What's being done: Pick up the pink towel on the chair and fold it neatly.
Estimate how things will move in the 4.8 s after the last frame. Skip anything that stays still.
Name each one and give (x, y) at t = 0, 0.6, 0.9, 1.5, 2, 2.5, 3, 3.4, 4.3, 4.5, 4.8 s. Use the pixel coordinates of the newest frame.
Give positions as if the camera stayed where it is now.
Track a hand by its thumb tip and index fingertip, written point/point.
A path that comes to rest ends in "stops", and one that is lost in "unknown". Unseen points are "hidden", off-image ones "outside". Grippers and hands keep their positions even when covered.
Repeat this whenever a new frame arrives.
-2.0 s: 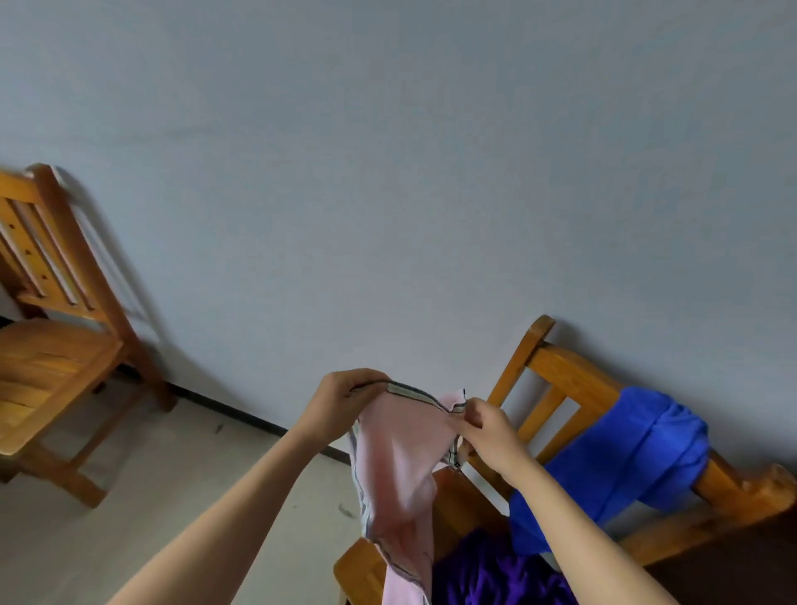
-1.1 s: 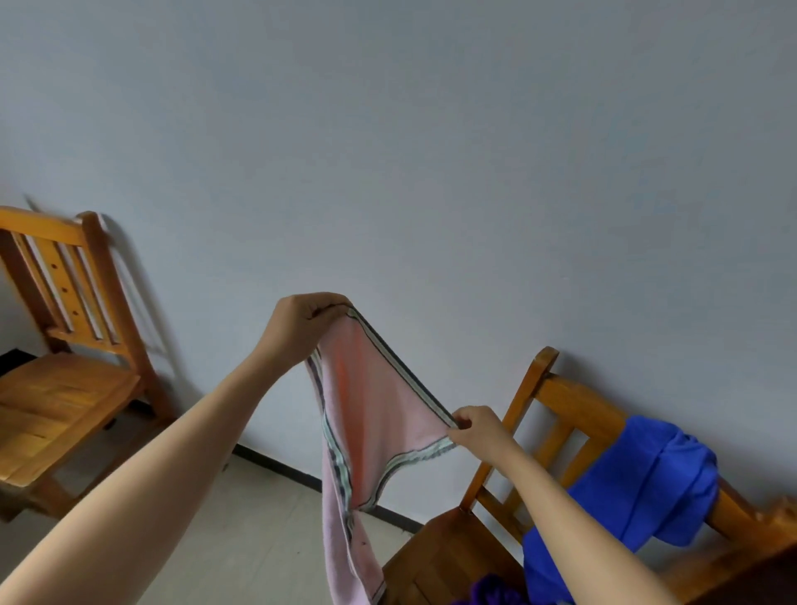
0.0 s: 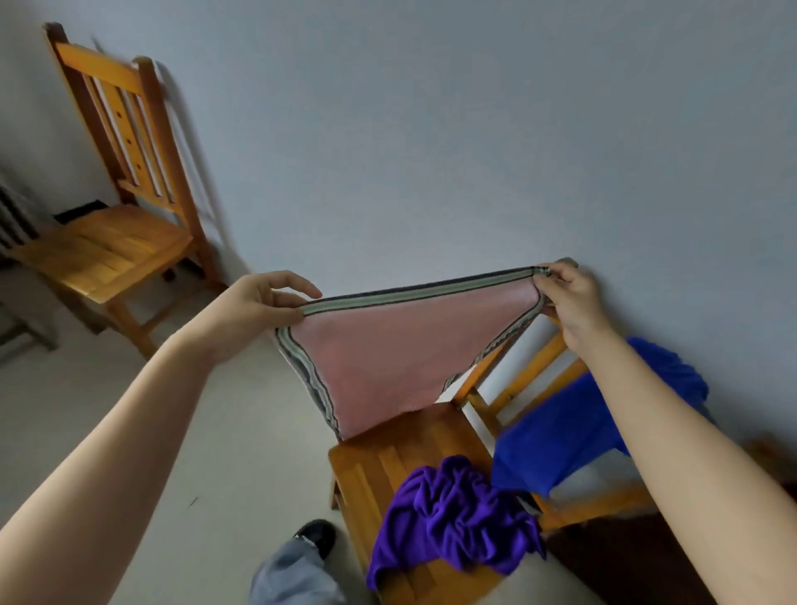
pink towel with striped border: (398, 349) (474, 542) (476, 581) outside outside (441, 568) (424, 534) (420, 527) (422, 521) (423, 524) (422, 517)
left hand: (309, 322)/(322, 304) (359, 562)/(369, 541) outside outside outside (337, 590)/(336, 591) (335, 528)/(333, 522) (338, 503)/(338, 494) (332, 499)/(330, 495) (336, 500)/(335, 497) (333, 494)/(333, 485)
right hand: (534, 275)/(532, 268) (609, 473)/(597, 461) (621, 548)/(608, 530) outside outside/(614, 602) (527, 496)/(516, 494) (465, 463)/(461, 466) (424, 460)/(420, 462) (445, 436)/(445, 445) (441, 433)/(438, 432) (446, 430)/(442, 424)

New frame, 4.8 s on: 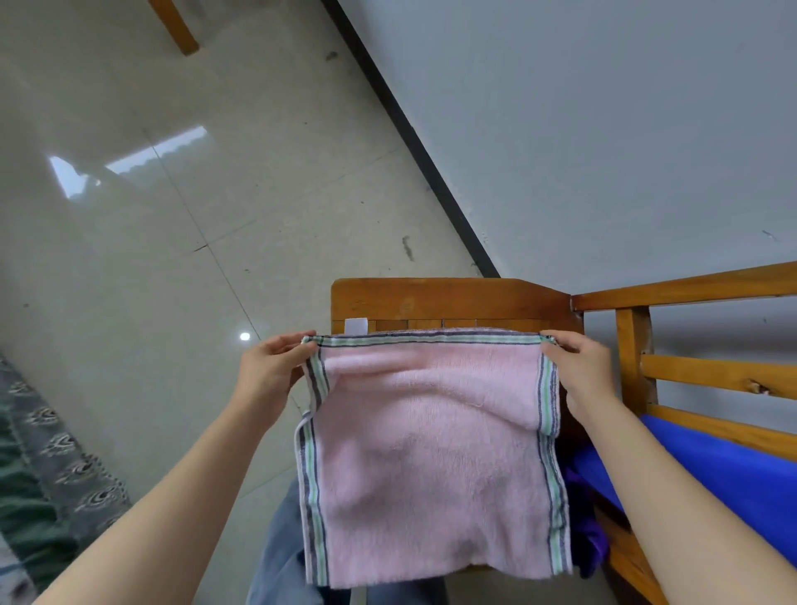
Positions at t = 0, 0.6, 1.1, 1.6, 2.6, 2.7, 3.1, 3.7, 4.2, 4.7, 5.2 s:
pink towel with striped border: (432, 455) hidden (432, 521) (424, 464) (426, 410) (427, 409) (447, 413) (441, 398) (424, 379) (426, 375) (439, 397)

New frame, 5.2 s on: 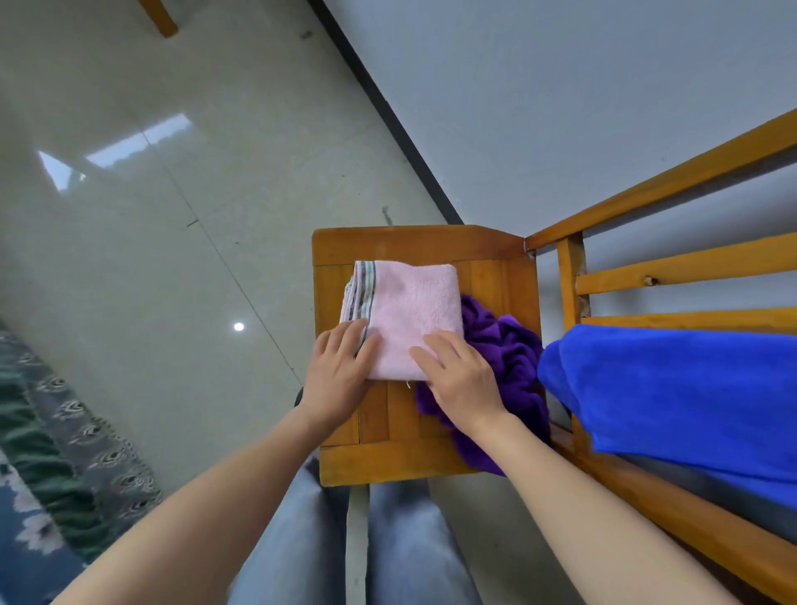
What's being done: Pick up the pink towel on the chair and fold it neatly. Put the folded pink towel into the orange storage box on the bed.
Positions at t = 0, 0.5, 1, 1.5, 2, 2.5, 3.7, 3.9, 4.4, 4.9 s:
pink towel with striped border: (405, 317) (367, 328) hidden hidden hidden hidden hidden hidden hidden hidden
left hand: (374, 371)/(371, 335) (329, 402)/(320, 361) unknown
right hand: (429, 362)/(419, 350) (418, 375)/(394, 355) unknown

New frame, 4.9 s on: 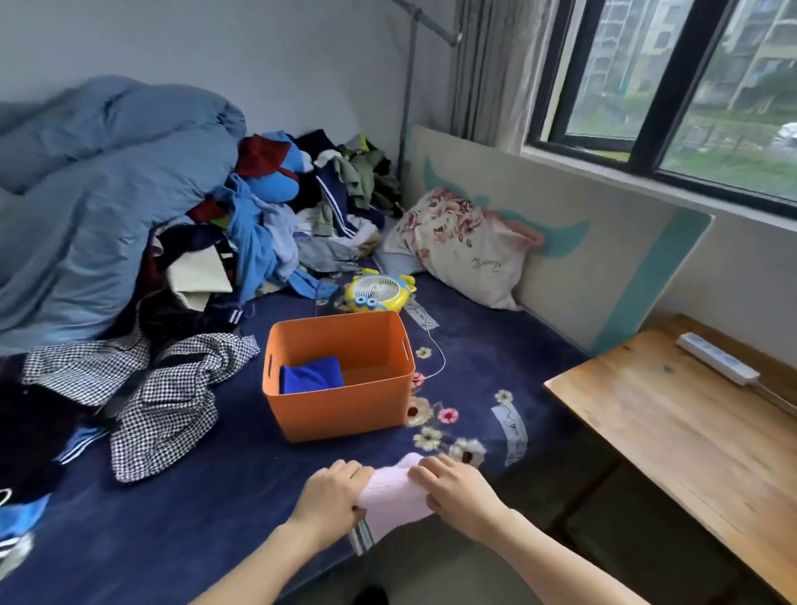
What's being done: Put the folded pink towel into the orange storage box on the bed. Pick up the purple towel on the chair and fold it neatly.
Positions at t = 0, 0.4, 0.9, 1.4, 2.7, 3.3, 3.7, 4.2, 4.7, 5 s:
pink towel with striped border: (392, 496) (353, 371) (350, 349) (364, 316) (375, 389) (376, 381) stops
left hand: (354, 550)/(371, 509) (330, 382)/(341, 363) (321, 370)/(340, 338) (336, 321)/(350, 307) (363, 405)/(363, 407) (348, 366)/(347, 355) (340, 320)/(338, 303) (344, 265)/(339, 250) (324, 360)/(306, 344) (314, 499)/(279, 494)
right hand: (433, 513)/(414, 485) (387, 364)/(371, 354) (376, 338)/(363, 331) (383, 312)/(375, 313) (390, 397)/(382, 399) (386, 342)/(382, 344) (395, 297)/(391, 289) (402, 266)/(396, 256) (365, 288)/(349, 285) (368, 376)/(340, 368)

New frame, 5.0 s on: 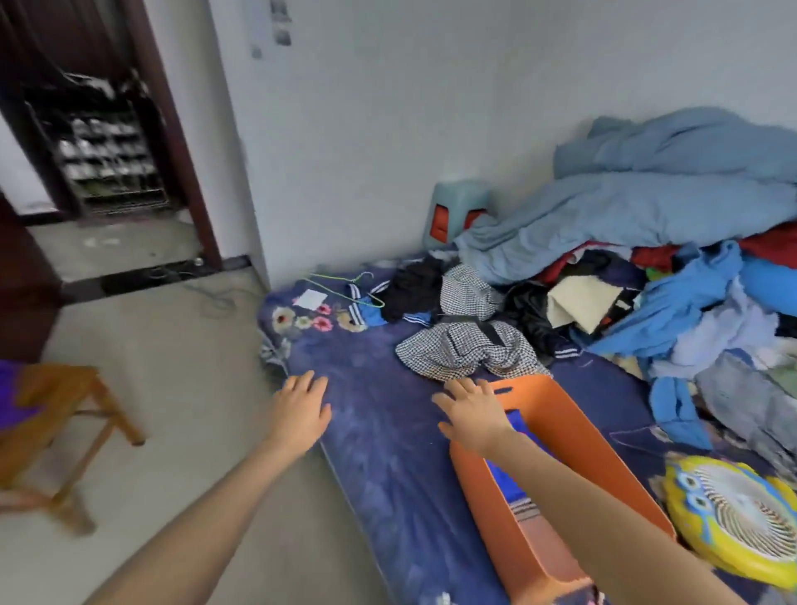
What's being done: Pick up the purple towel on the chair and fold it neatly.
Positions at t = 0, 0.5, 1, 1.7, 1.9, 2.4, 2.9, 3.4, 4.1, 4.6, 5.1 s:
purple towel: (10, 393) (10, 393) (10, 393) (10, 393) (10, 393) (10, 393) (10, 393) (10, 393) (10, 393) outside outside
left hand: (314, 443)/(313, 410) outside outside outside outside outside outside outside outside (11, 424)/(2, 431) outside
right hand: (455, 468)/(450, 428) (109, 529)/(107, 489) outside (25, 353)/(13, 345) (27, 341)/(15, 336) (25, 285)/(16, 281) (34, 278)/(23, 277) (1, 294)/outside outside (6, 378)/outside outside

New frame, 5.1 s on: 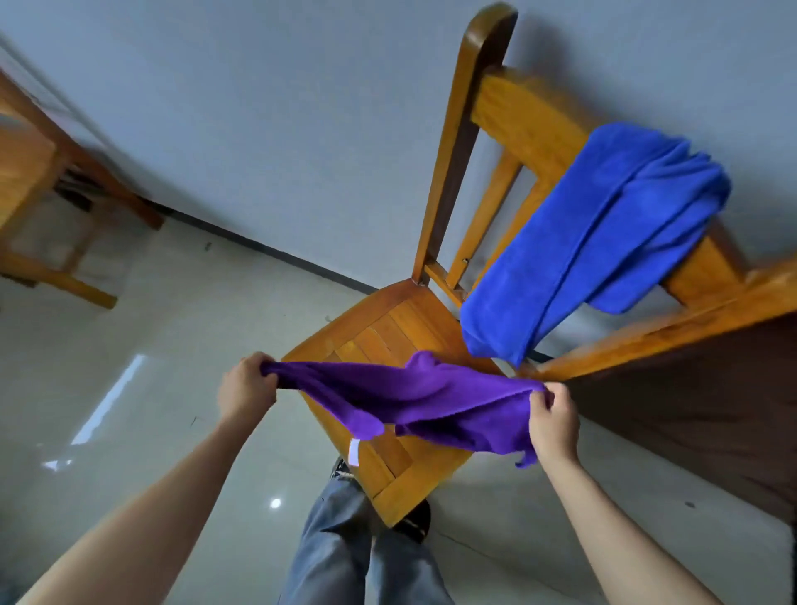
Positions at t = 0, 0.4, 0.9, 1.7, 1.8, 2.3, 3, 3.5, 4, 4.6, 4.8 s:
purple towel: (423, 402) (429, 373) (397, 387) (257, 282) (230, 245) (259, 219) (417, 423) (432, 472) (401, 472) (392, 439) (388, 436)
left hand: (266, 380)/(276, 366) (262, 308)/(281, 302) (293, 280)/(309, 278) outside/(15, 78) outside outside/(11, 233) (331, 577)/(337, 583) outside (389, 593)/outside (387, 568)/(398, 571) (367, 569)/(372, 558)
right hand: (538, 391)/(535, 390) (524, 364)/(526, 363) (293, 340)/(331, 331) (344, 72)/(352, 61) outside (439, 62)/(414, 63) (604, 421)/(601, 429) (594, 468)/(592, 459) (559, 491)/(559, 482) (419, 532)/(404, 520) (426, 523)/(425, 519)

